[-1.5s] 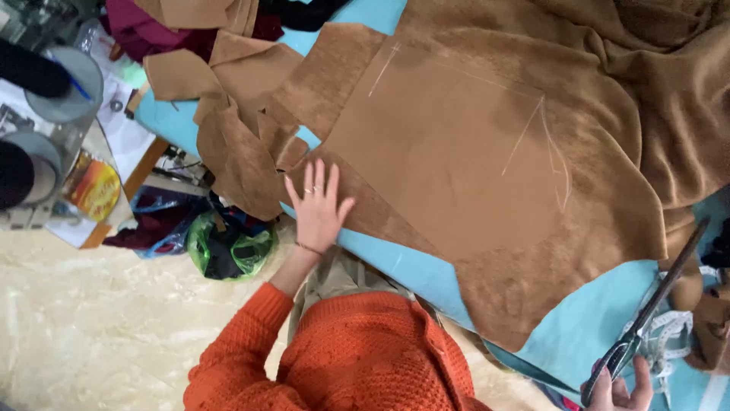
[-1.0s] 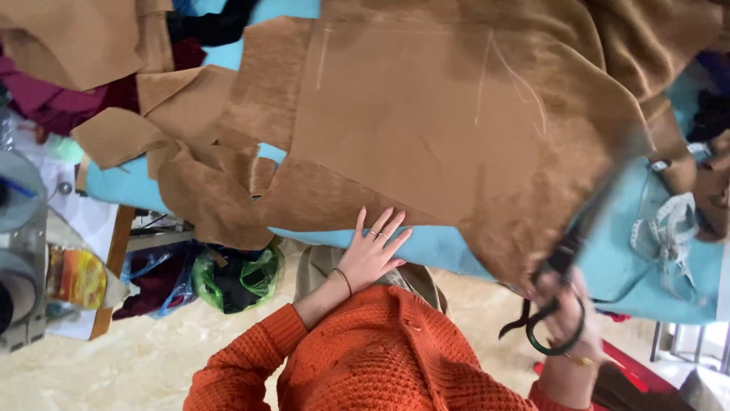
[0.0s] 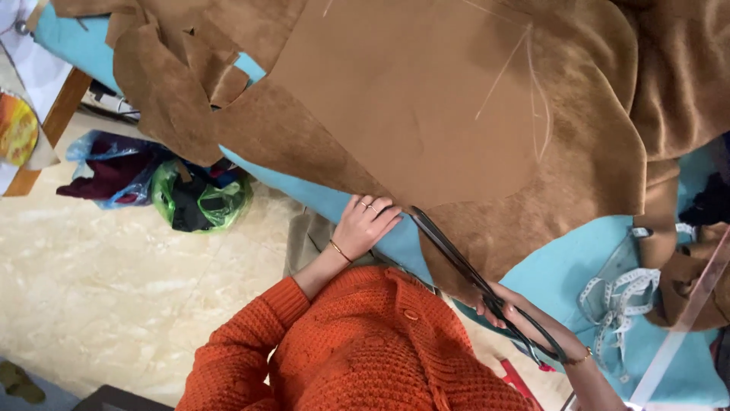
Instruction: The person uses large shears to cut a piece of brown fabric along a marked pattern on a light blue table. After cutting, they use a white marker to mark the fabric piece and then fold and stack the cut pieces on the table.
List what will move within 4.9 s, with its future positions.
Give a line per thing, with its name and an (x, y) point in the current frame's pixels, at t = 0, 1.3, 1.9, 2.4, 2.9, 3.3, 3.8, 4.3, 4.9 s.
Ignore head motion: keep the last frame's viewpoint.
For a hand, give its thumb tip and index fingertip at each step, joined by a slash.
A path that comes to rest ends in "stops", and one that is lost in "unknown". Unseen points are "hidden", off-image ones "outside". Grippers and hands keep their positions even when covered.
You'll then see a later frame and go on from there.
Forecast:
large black shears: (485, 289) (449, 242) (418, 214) (403, 195) (383, 176) (373, 159) (355, 136) (345, 124) (368, 162)
left hand: (401, 214)/(398, 207) (399, 213)/(398, 213) (397, 214)/(395, 215) (392, 215)/(390, 217) (387, 214)/(387, 219) (386, 216)/(386, 220) (385, 217)/(386, 220) (385, 217)/(385, 220) (295, 166)/(295, 159)
right hand: (505, 299)/(468, 310) (453, 251)/(432, 229) (425, 223)/(406, 205) (405, 201)/(395, 202) (386, 177)/(387, 197) (374, 161)/(373, 175) (350, 134)/(352, 149) (340, 125)/(341, 134) (374, 169)/(365, 167)

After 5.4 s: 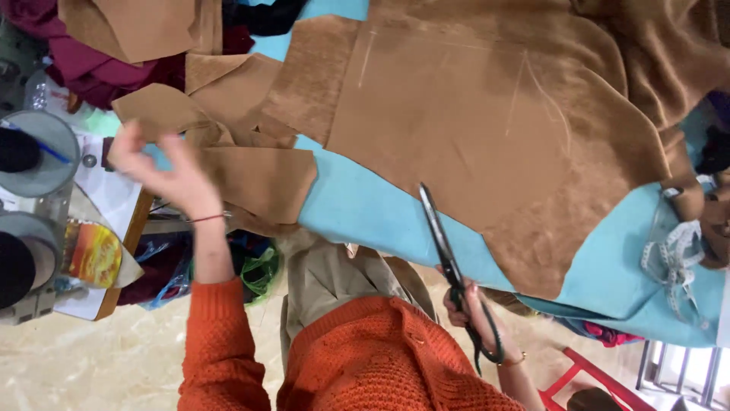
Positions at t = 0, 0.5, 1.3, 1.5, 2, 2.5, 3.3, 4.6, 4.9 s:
large black shears: (454, 277) (448, 319) (342, 247) (326, 219) (294, 191) (299, 185) (313, 139) (331, 92) (333, 91)
triangular brown fabric scrap: (253, 180) (225, 176) stops
left hand: (165, 140)/(134, 126) (398, 212)/(398, 174) (299, 167)/(309, 149) (294, 166)/(309, 148) (291, 159)/(308, 136) stops
right hand: (469, 283)/(438, 267) (462, 329)/(430, 308) (357, 245)/(326, 263) (334, 222)/(323, 222) (299, 187)/(277, 206) (305, 172)/(294, 179) (313, 119)/(307, 142) (322, 75)/(328, 106) (327, 76)/(322, 106)

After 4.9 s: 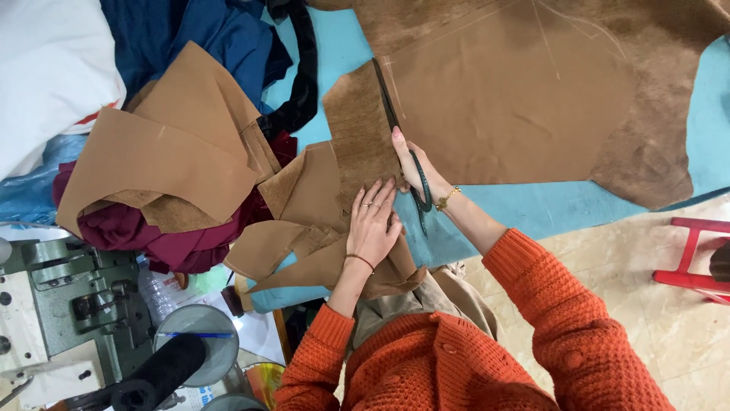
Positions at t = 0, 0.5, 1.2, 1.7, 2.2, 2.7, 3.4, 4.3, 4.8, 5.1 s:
large black shears: (399, 137) (409, 154) (593, 282) (609, 267) (596, 256) (585, 253) (590, 239) (576, 242) (591, 214) (579, 223)
rectangular brown fabric strip: (362, 129) (354, 134) (313, 136) stops
left hand: (396, 216)/(396, 189) (394, 211)/(379, 180) (478, 203)/(462, 167) (570, 208)/(581, 168) (573, 142)/(587, 106) (631, 89)/(642, 58) (566, 209)/(582, 176) (572, 207)/(588, 169) (575, 202)/(595, 167) (571, 196)/(597, 164)
right hand: (394, 130)/(390, 154) (413, 136)/(398, 166) (620, 285)/(563, 272) (634, 272)/(580, 261) (622, 257)/(565, 248) (609, 250)/(555, 247) (611, 238)/(561, 233) (587, 241)/(553, 240) (602, 210)/(561, 216) (587, 219)/(552, 223)

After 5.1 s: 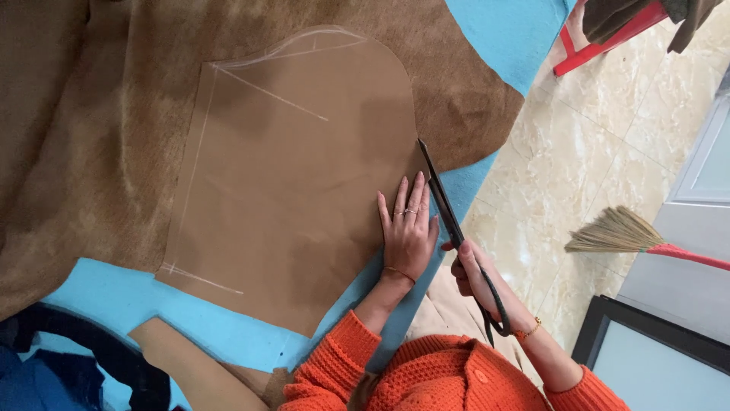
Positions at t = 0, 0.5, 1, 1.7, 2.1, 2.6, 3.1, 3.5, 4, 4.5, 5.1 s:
large black shears: (460, 241) (446, 230) (439, 222) (434, 216) (430, 200) (429, 192) (435, 195) (437, 171) (441, 164) (463, 165) (463, 129)
left hand: (434, 215)/(427, 182) (429, 213)/(425, 182) (424, 211)/(423, 181) (422, 209)/(419, 179) (419, 210)/(416, 181) (417, 210)/(415, 182) (419, 211)/(416, 181) (419, 211)/(417, 183) (419, 211)/(417, 182) (418, 208)/(414, 178) (426, 204)/(426, 176)
right hand: (463, 239)/(441, 253) (451, 230)/(432, 245) (445, 217)/(426, 235) (437, 205)/(421, 232) (430, 193)/(416, 220) (432, 185)/(419, 213) (440, 190)/(423, 217) (444, 161)/(426, 189) (442, 157)/(434, 187) (466, 149)/(455, 181) (464, 118)/(456, 151)

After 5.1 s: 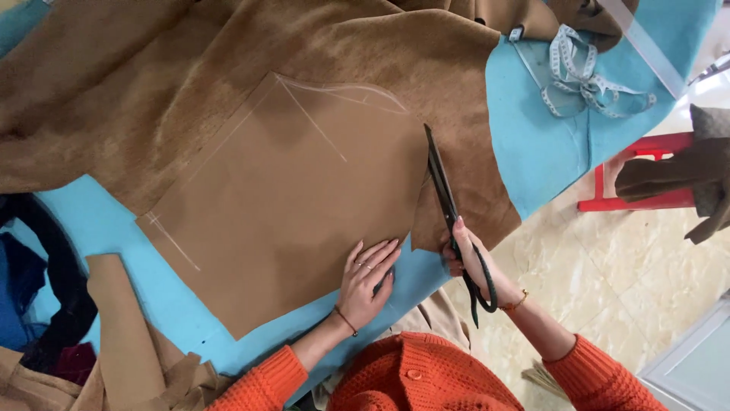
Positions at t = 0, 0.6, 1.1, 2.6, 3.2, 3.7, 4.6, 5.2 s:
large black shears: (454, 225) (463, 224) (467, 208) (472, 187) (493, 167) (478, 148) (473, 131) (469, 123)
left hand: (392, 272)/(402, 249) (394, 272)/(404, 254) (413, 159)/(403, 126) (425, 147)/(402, 106) (424, 145)/(389, 116) (405, 120)/(377, 93) (391, 108)/(368, 79) (390, 107)/(361, 79)
right hand: (458, 216)/(441, 239) (468, 215)/(455, 241) (468, 204)/(457, 225) (474, 181)/(461, 194) (493, 161)/(494, 193) (482, 142)/(474, 166) (477, 129)/(480, 156) (471, 117)/(478, 147)

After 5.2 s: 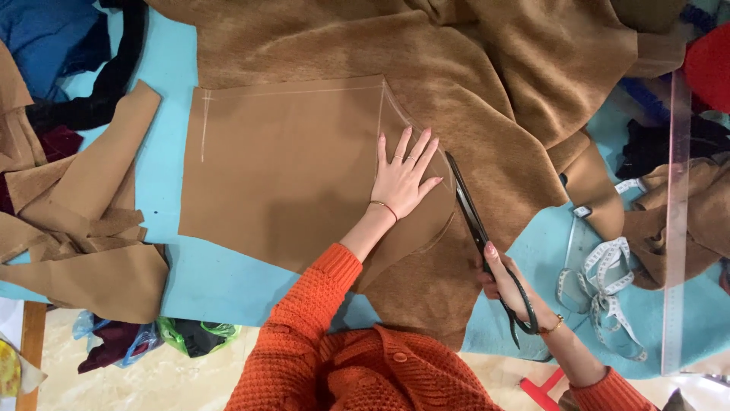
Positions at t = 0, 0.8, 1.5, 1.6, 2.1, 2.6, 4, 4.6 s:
large black shears: (484, 244) (491, 222) (498, 203) (495, 194) (493, 189) (495, 191) (449, 169) (436, 164)
left hand: (439, 178)/(438, 141) (432, 167)/(430, 131) (419, 154)/(411, 115) (419, 153)/(409, 114) (419, 153)/(406, 112) (404, 136)/(390, 97) (389, 113)/(387, 79) (389, 112)/(381, 77)
right hand: (488, 241)/(475, 267) (488, 213)/(498, 255) (488, 200)/(495, 233) (491, 196)/(491, 226) (483, 187)/(479, 205) (492, 191)/(485, 200) (444, 166)/(449, 191) (433, 163)/(436, 190)

